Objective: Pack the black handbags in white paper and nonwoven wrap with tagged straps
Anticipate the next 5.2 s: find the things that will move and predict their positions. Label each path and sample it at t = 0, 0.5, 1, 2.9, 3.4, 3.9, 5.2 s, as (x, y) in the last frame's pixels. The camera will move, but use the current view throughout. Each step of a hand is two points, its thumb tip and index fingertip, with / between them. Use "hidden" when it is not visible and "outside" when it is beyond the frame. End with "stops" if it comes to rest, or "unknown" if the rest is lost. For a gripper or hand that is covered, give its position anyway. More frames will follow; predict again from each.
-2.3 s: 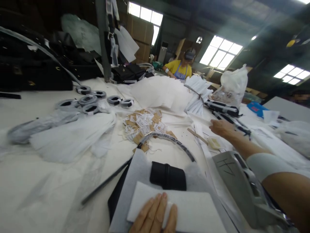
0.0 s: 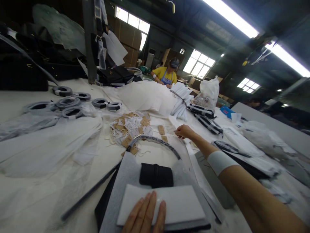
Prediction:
black handbag with white wrap and foam pad: (156, 193) (155, 194) (156, 197) hidden (156, 196) (155, 190) (151, 172)
translucent white nonwoven strip: (188, 149) (194, 164) (195, 166) (194, 160) (204, 189) (203, 193) (179, 211)
left hand: (158, 221)/(163, 202) (155, 228)/(165, 205) (150, 225)/(165, 205) unknown
right hand: (175, 135)/(176, 135) (188, 153)/(189, 150) (190, 155)/(191, 150) (196, 137)/(197, 135) (210, 197)/(205, 195) (213, 192)/(207, 191) (186, 172)/(180, 164)

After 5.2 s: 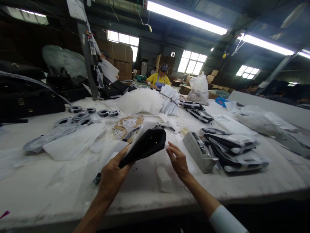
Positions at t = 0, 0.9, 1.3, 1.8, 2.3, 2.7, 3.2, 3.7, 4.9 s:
black handbag with white wrap and foam pad: (138, 148) (143, 156) (143, 152) (142, 153) (141, 153) (143, 153) (141, 153) (141, 154) (143, 166)
translucent white nonwoven strip: (165, 175) (165, 177) (172, 178) (160, 175) (158, 176) (162, 178) (153, 182) (151, 178) (159, 148)
left hand: (131, 159)/(129, 146) (134, 165)/(139, 151) (134, 162)/(135, 148) (131, 164)/(136, 149) (130, 166)/(136, 150) (130, 165)/(135, 150) (128, 165)/(134, 149) (127, 165)/(133, 150) (136, 178)/(148, 167)
right hand: (167, 149)/(164, 145) (180, 173)/(175, 168) (187, 172)/(183, 168) (176, 182)/(176, 184) (174, 172)/(173, 176) (187, 191)/(179, 174) (174, 178)/(170, 163) (157, 166)/(152, 162) (159, 145)/(156, 144)

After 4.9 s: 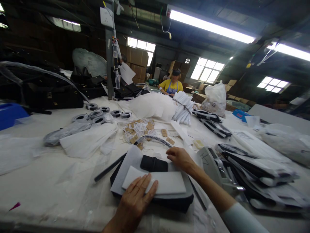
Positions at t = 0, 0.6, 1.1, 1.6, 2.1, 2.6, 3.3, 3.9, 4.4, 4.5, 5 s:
black handbag with white wrap and foam pad: (153, 180) (151, 179) (152, 180) (151, 177) (136, 171) (135, 180) (132, 177) (131, 179) (133, 177) (133, 176) (132, 179)
translucent white nonwoven strip: (170, 160) (160, 150) (159, 150) (159, 186) (146, 183) (148, 189) (147, 184) (147, 186) (149, 183) (149, 182) (150, 185)
left hand: (144, 193)/(158, 183) (148, 195)/(158, 183) (147, 193)/(158, 183) (144, 190)/(155, 181) (129, 181)/(141, 171) (128, 193)/(141, 181) (138, 183)/(140, 187) (141, 194)/(149, 182) (139, 193)/(146, 184) stops
right hand: (171, 156)/(167, 154) (160, 146)/(159, 148) (169, 132)/(166, 133) outside (159, 225)/(155, 211) (165, 198)/(162, 200) (150, 184)/(147, 173) (151, 185)/(147, 172) (180, 218)/(171, 213) (175, 207)/(164, 199) (165, 195)/(156, 184)

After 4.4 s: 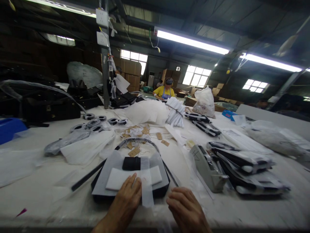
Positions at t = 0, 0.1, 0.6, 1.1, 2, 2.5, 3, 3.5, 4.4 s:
translucent white nonwoven strip: (146, 183) (147, 182) (148, 182) (148, 180) (146, 172) (150, 170) (151, 172) (154, 171) (150, 171)
left hand: (138, 191)/(144, 183) (137, 191)/(144, 184) (139, 190)/(144, 184) (139, 191)/(143, 185) (139, 183)/(143, 180) (134, 187)/(142, 178) (139, 188)/(146, 177) stops
right hand: (173, 205)/(165, 202) (169, 196)/(159, 191) (161, 190)/(153, 181) (166, 190)/(155, 181) outside/(150, 205) outside/(154, 211) (149, 160)/(143, 157) (151, 155)/(147, 156) (154, 179)/(150, 178)

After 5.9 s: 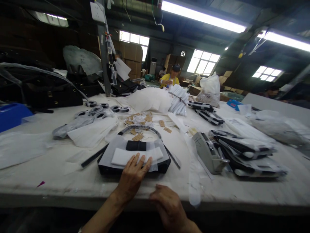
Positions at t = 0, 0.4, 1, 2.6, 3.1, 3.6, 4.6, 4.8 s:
white foam tube: hidden hidden hidden (175, 100) (173, 101) (174, 114) (145, 180) (122, 181)
right hand: (156, 202)/(150, 204) (175, 203)/(168, 189) (156, 212)/(159, 222) (172, 110)/(172, 108) (170, 107)/(171, 107) (191, 140)/(187, 137) (170, 172)/(169, 173) (169, 173)/(167, 173)

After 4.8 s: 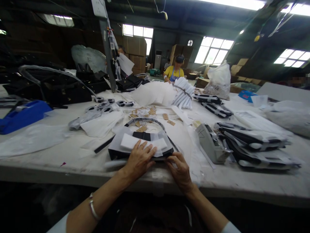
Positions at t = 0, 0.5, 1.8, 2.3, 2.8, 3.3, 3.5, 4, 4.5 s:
translucent white nonwoven strip: (157, 144) (156, 145) (157, 147) (157, 146) (157, 157) (158, 158) (158, 155) (157, 148) (156, 146)
left hand: (153, 162)/(157, 148) (154, 156)/(157, 149) (152, 155)/(156, 148) (156, 159)/(155, 150) (154, 157)/(157, 151) (153, 158)/(157, 152) (152, 158)/(157, 154) (151, 161)/(156, 153) (153, 152)/(155, 153)
right hand: (169, 160)/(167, 160) (169, 158)/(169, 154) (158, 156)/(159, 157) (155, 156)/(154, 156) (162, 171)/(160, 169) (162, 178)/(154, 177) (162, 178)/(154, 179) (162, 155)/(154, 157) (155, 149)/(156, 152)

